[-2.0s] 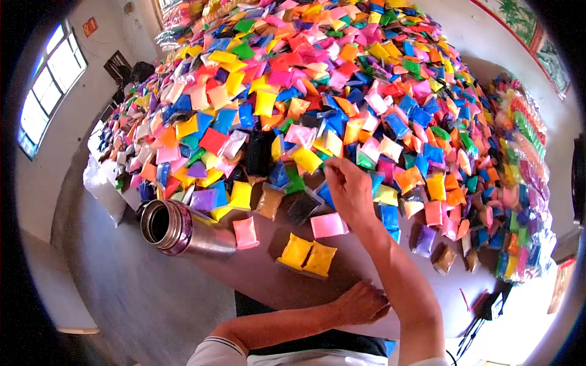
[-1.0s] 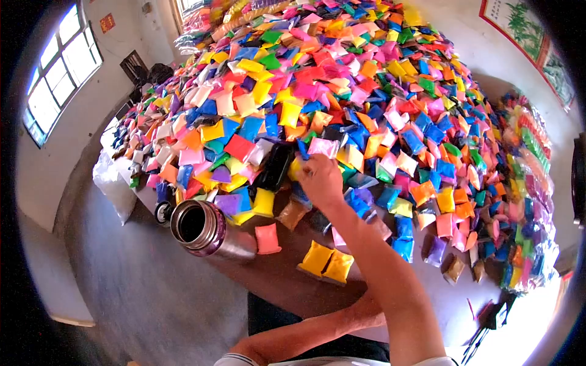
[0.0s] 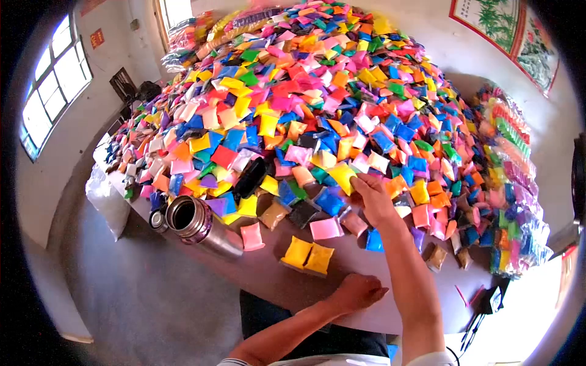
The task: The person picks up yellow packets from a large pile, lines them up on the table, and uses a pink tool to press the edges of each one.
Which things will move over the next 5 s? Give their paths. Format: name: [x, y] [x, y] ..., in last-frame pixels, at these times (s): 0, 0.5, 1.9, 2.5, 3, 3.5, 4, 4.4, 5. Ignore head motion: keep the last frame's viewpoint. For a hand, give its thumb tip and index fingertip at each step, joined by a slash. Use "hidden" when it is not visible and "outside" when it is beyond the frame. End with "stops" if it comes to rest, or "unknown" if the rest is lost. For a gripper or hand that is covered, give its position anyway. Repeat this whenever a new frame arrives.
yellow packet: [342, 177] [397, 248] [385, 272] [392, 262] [337, 268] stops
yellow packet: [419, 192] [419, 192] [419, 192] [419, 192] [419, 192] [419, 192] [420, 190] [421, 195] [368, 300]
left hand: [385, 290]/[374, 290] [380, 275]/[372, 284] [381, 278]/[374, 273] [384, 287]/[372, 288] [371, 314]/[367, 309] [371, 313]/[368, 309] [375, 313]/[364, 312] [374, 313]/[365, 312] [374, 311]/[366, 301]
right hand: [352, 174]/[343, 179] [408, 250]/[403, 238] [390, 267]/[383, 264] [399, 260]/[396, 252] [343, 267]/[347, 255] [346, 262]/[354, 248] [423, 200]/[428, 193] [429, 202]/[430, 196] [379, 306]/[381, 296]

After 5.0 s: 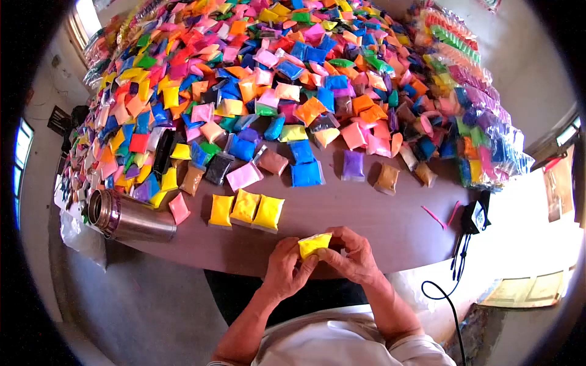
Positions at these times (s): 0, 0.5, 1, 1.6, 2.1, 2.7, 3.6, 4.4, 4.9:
yellow packet: [314, 244] [319, 247] [314, 255] [325, 257] [333, 255] [320, 253] [321, 254] [321, 256] [317, 260]
left hand: [318, 256]/[309, 246] [322, 255]/[309, 252] [324, 257]/[316, 251] [327, 265]/[318, 249] [325, 260]/[313, 251] [323, 254]/[312, 249] [320, 254]/[310, 247] [324, 256]/[312, 250] [315, 256]/[309, 250]
right hand: [321, 250]/[321, 237] [328, 246]/[332, 233] [331, 251]/[335, 245] [330, 260]/[329, 244] [345, 251]/[333, 244] [330, 252]/[331, 242] [337, 244]/[336, 241] [331, 249]/[332, 245] [329, 251]/[325, 256]

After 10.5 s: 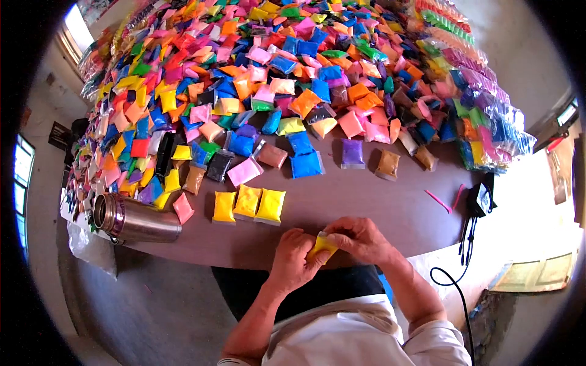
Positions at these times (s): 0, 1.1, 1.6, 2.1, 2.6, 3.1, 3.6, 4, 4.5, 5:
yellow packet: [323, 245] [342, 208] [307, 206] [307, 207] hidden hidden hidden hidden hidden hidden
right hand: [331, 235]/[328, 233] [342, 197]/[345, 197] [295, 229]/[293, 221] [297, 221]/[294, 202] [265, 222]/[259, 197] [271, 216]/[262, 194] [272, 214]/[264, 192] [270, 212]/[266, 193] [270, 210]/[267, 194] [267, 213]/[266, 186]

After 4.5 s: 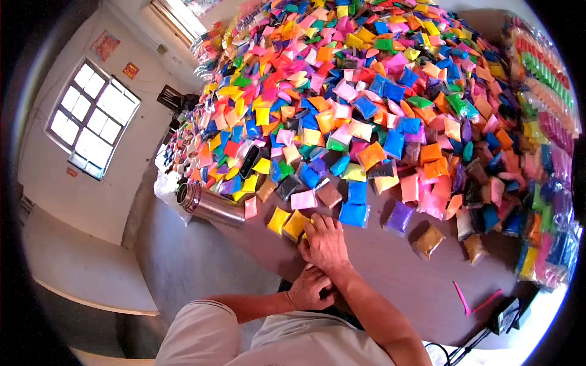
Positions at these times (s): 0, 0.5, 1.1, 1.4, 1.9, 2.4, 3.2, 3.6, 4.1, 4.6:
yellow packet: [307, 232] [311, 232] [391, 180] [438, 131] stops
yellow packet: hidden hidden [400, 173] [440, 117] stops
yellow packet: hidden hidden hidden hidden hidden hidden [215, 175] [219, 157] [344, 231] [358, 273]
yellow packet: hidden hidden hidden hidden hidden hidden hidden [214, 157] [335, 224] [348, 239]
yellow packet: hidden hidden hidden hidden hidden hidden hidden [215, 166] [325, 234] [335, 253]
left hand: [334, 290]/[328, 283] [334, 290]/[332, 282] [331, 291]/[326, 287] [328, 289]/[324, 284] [325, 283]/[316, 283] [322, 276]/[315, 276] [323, 282]/[319, 279] [328, 288]/[325, 284] stops
right hand: [305, 239]/[309, 226] [304, 240]/[311, 219] [351, 180]/[361, 163] [279, 144]/[280, 138] [234, 173]/[229, 172] [226, 171]/[227, 168] [219, 174]/[217, 170] [218, 164]/[218, 153] [339, 234]/[335, 212] [366, 264]/[361, 261]

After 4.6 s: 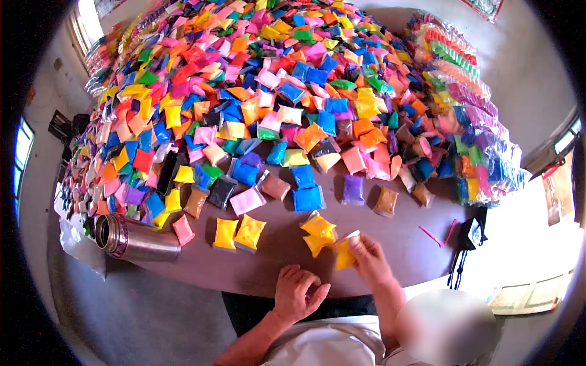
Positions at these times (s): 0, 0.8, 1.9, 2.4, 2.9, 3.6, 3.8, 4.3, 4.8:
yellow packet: [346, 252] [324, 270] [321, 279] [318, 280] [319, 281] [329, 287] [323, 286] [324, 282] [320, 282]
right hand: [352, 238]/[341, 239] [329, 272]/[321, 265] [329, 276]/[327, 268] [341, 275]/[332, 274] [337, 279]/[336, 276] [346, 283]/[347, 277] [335, 284]/[336, 279] [344, 284]/[337, 283] [333, 285]/[334, 285]

